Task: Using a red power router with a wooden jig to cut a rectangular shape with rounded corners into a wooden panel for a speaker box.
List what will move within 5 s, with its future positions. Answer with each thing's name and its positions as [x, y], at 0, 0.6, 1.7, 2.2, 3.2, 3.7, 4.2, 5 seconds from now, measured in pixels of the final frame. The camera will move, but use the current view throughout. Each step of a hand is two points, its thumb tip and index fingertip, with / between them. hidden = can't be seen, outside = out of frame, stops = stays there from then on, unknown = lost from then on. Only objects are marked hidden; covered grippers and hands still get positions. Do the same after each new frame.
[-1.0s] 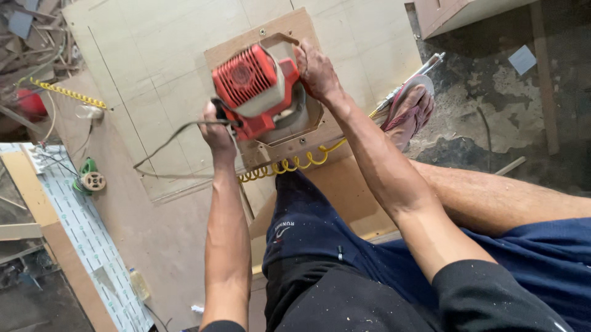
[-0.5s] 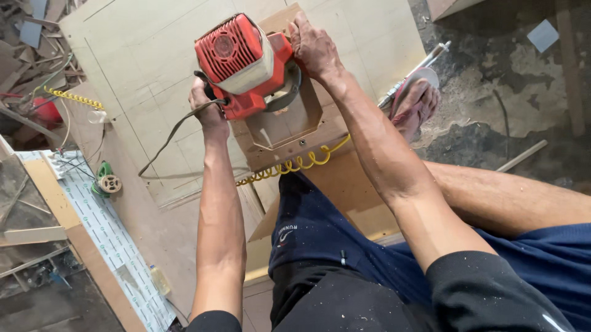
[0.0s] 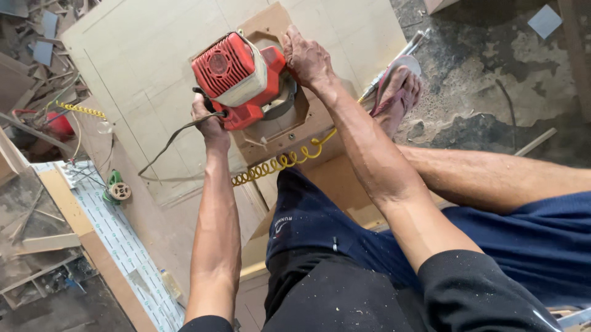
red power router: [238, 81] [258, 98] [254, 102] [258, 83] [258, 78] [267, 69] hidden hidden
left hand: [197, 92]/[206, 102] [208, 111]/[226, 107] [239, 147]/[225, 119] [228, 59]/[234, 63] [219, 86]/[226, 96] [219, 84]/[224, 92] unknown
right hand: [280, 34]/[285, 39] [277, 77]/[280, 65] [273, 137]/[300, 125] [292, 101]/[306, 75] [281, 65]/[280, 53] [295, 13]/outside [284, 76]/outside [294, 56]/outside

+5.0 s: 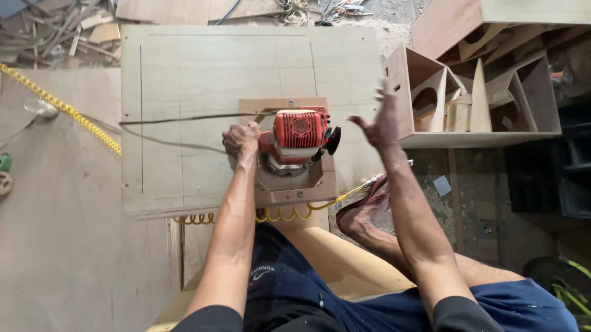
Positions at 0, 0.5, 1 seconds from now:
right hand: [332, 142]/[366, 84] [328, 147]/[363, 88] [330, 145]/[344, 104]

